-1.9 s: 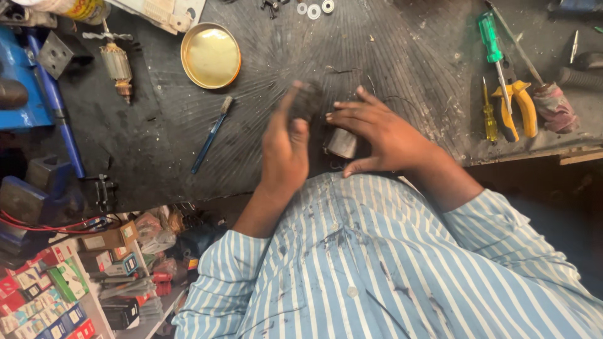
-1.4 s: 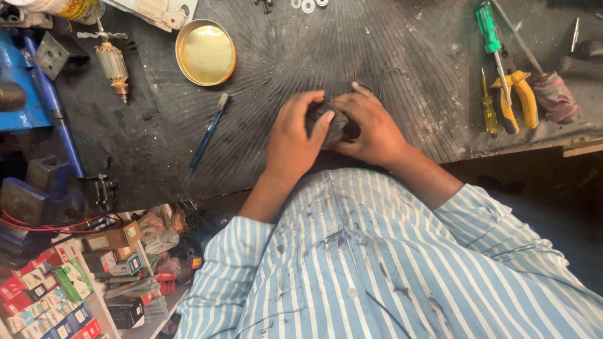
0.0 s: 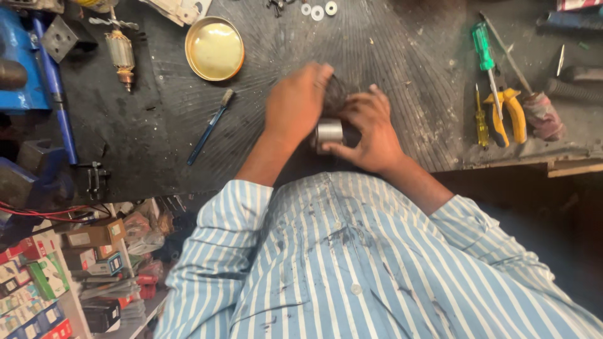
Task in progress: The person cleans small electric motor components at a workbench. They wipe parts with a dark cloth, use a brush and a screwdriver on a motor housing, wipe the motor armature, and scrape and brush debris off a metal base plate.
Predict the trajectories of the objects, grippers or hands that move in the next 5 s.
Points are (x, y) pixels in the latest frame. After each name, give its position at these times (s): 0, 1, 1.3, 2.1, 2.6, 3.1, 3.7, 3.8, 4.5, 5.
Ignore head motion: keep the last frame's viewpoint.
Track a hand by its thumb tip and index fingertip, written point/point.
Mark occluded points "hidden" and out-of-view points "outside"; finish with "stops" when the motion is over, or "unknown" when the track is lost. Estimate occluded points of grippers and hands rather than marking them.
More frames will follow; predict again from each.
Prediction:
dark cloth: (333, 94) (345, 121) (311, 120) (337, 162) (247, 131) (321, 119) (322, 106) (309, 97) (296, 151) (272, 143)
cylindrical metal motor stator: (330, 132) (342, 129) (345, 128) (321, 117) (331, 120) (342, 113) (338, 114) (337, 114) (333, 115) (342, 113)
left hand: (325, 69)/(318, 75) (356, 148)/(328, 83) (327, 152)/(330, 115) (329, 173)/(330, 153) (244, 129)/(243, 117) (346, 149)/(328, 139) (337, 139)/(333, 105) (341, 128)/(330, 98) (295, 172)/(288, 165) (279, 163)/(274, 148)
right hand: (327, 149)/(340, 116) (337, 146)/(344, 105) (338, 138)/(336, 108) (327, 142)/(327, 107) (334, 123)/(344, 95) (335, 133)/(339, 98) (336, 134)/(341, 101) (337, 135)/(340, 103) (336, 132)/(346, 97) (392, 103)/(353, 98)

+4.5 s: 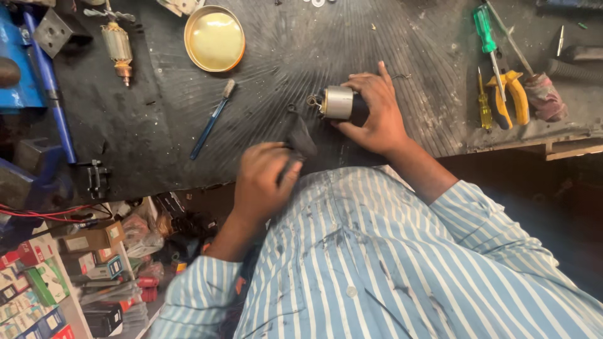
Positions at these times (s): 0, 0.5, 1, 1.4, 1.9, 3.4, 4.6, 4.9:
dark cloth: (299, 143) (273, 135) (278, 142) (288, 161) (276, 156) (282, 152) (325, 178) (221, 151)
cylindrical metal motor stator: (337, 103) (363, 93) (324, 120) (384, 59) (417, 6) outside stops
left hand: (298, 164)/(290, 157) (282, 156)/(276, 141) (267, 132)/(277, 124) (275, 147)/(282, 143) (251, 144)/(259, 142) (290, 160)/(283, 145) (326, 194)/(318, 170) (214, 153)/(236, 135)
right hand: (338, 122)/(346, 87) (395, 89)/(355, 86) (343, 130)/(334, 101) (385, 77)/(406, 36) (392, 16)/outside (289, 136)/(286, 125) (329, 230)/(333, 185) (357, 162)/(357, 117)

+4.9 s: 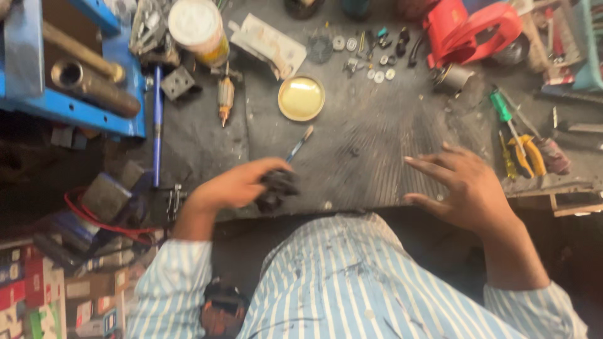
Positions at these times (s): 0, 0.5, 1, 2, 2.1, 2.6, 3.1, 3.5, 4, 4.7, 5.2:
dark cloth: (276, 188) (222, 85) (311, 158) (373, 166) (386, 174) (360, 183) (367, 167) (359, 167) (349, 153) (373, 167) (369, 155)
motor armature with fan: (226, 93) (224, 85) (332, 140) (417, 170) (425, 165) (415, 163) (414, 161) (425, 161) (430, 167) (420, 160) (419, 151)
left hand: (270, 190)/(290, 175) (240, 89)/(207, 76) (321, 163)/(311, 138) (372, 175)/(367, 156) (392, 185)/(382, 161) (370, 174)/(353, 184) (348, 163)/(357, 145) (360, 170)/(355, 159) (347, 162)/(341, 166) (378, 173)/(368, 160) (375, 150)/(363, 156)
right hand: (408, 199)/(408, 161) (386, 194)/(380, 171) (382, 194)/(384, 148) (432, 163)/(416, 155) (430, 162)/(414, 156) (424, 155)/(406, 154) (429, 155)/(414, 150) (440, 164)/(427, 152) (446, 177)/(434, 159) (430, 166)/(416, 157) (428, 151)/(417, 144)

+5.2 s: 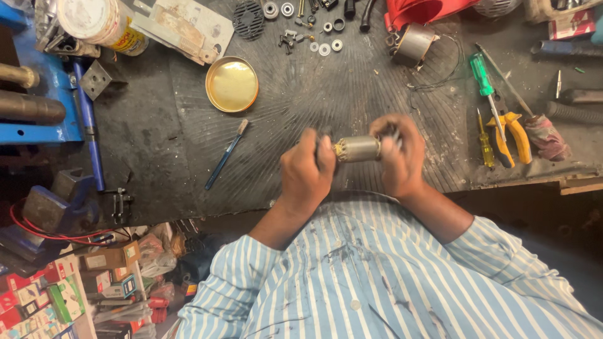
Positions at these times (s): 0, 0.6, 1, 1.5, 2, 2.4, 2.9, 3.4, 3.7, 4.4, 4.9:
dark cloth: (324, 143) (301, 151) (270, 156) (311, 168) (325, 180) (326, 180) (330, 148) (360, 178) (355, 186) (335, 181) (190, 155)
motor armature with fan: (359, 149) (382, 169) (385, 181) (378, 177) (364, 173) (359, 173) (367, 171) (376, 176) (372, 183) (354, 171) (369, 170)
left hand: (328, 139)/(320, 144) (275, 129)/(286, 123) (207, 148)/(250, 134) (313, 180)/(306, 148) (333, 184)/(326, 167) (332, 186)/(327, 172) (346, 201)/(349, 180) (370, 199)/(361, 153) (364, 203)/(349, 176) (330, 163)/(333, 160) (150, 143)/(152, 142)
right hand: (387, 139)/(381, 127) (410, 181)/(411, 152) (423, 189)/(412, 158) (409, 182)/(404, 153) (379, 177)/(385, 152) (371, 178)/(379, 154) (376, 173)/(378, 148) (369, 187)/(373, 156) (364, 193)/(363, 161) (342, 183)/(347, 148) (393, 178)/(387, 145)

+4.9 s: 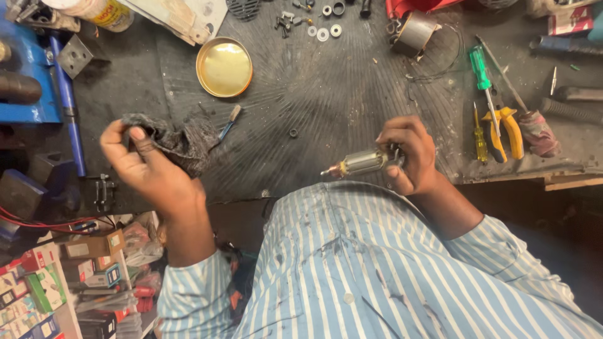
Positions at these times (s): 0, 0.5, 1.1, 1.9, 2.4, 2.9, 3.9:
dark cloth: (179, 141) (111, 149) (144, 144) stops
motor armature with fan: (365, 162) (372, 152) (364, 44) (360, 49) stops
metal base plate with saw guard: (181, 16) (181, 16) (181, 16) (181, 16) hidden hidden (328, 166)
left hand: (135, 127)/(138, 126) (144, 154)/(92, 143) (219, 152)/(207, 135) (223, 73)/(155, 40) unknown
right hand: (387, 170)/(381, 137) (389, 159)/(397, 129) (342, 79)/(366, 45) (353, 130)/(367, 106) (360, 178)/(371, 163) (334, 189)/(352, 169) (379, 156)/(374, 151)

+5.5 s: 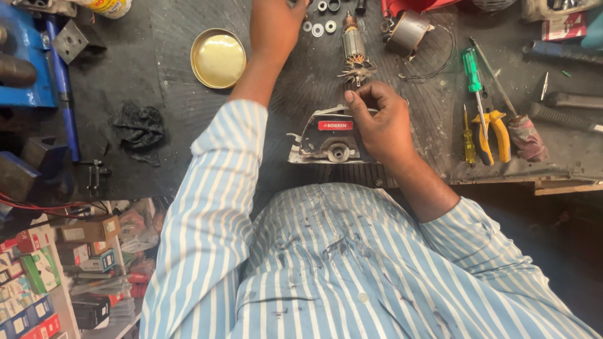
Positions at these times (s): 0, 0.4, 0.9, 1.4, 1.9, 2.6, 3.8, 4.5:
blue-handled brush: hidden hidden (230, 127) (228, 133) (286, 153) (302, 145) (300, 134) (316, 131)
metal base plate with saw guard: (332, 137) (333, 139) (352, 127) (349, 137) (331, 137) (321, 135) (319, 137) (325, 136)
right hand: (347, 96)/(355, 102) (346, 103)/(350, 102) (368, 117)/(373, 99) (373, 116)/(371, 109) (336, 167)/(356, 114) (318, 164)/(339, 113) (316, 166)/(336, 112) (327, 168)/(345, 109)

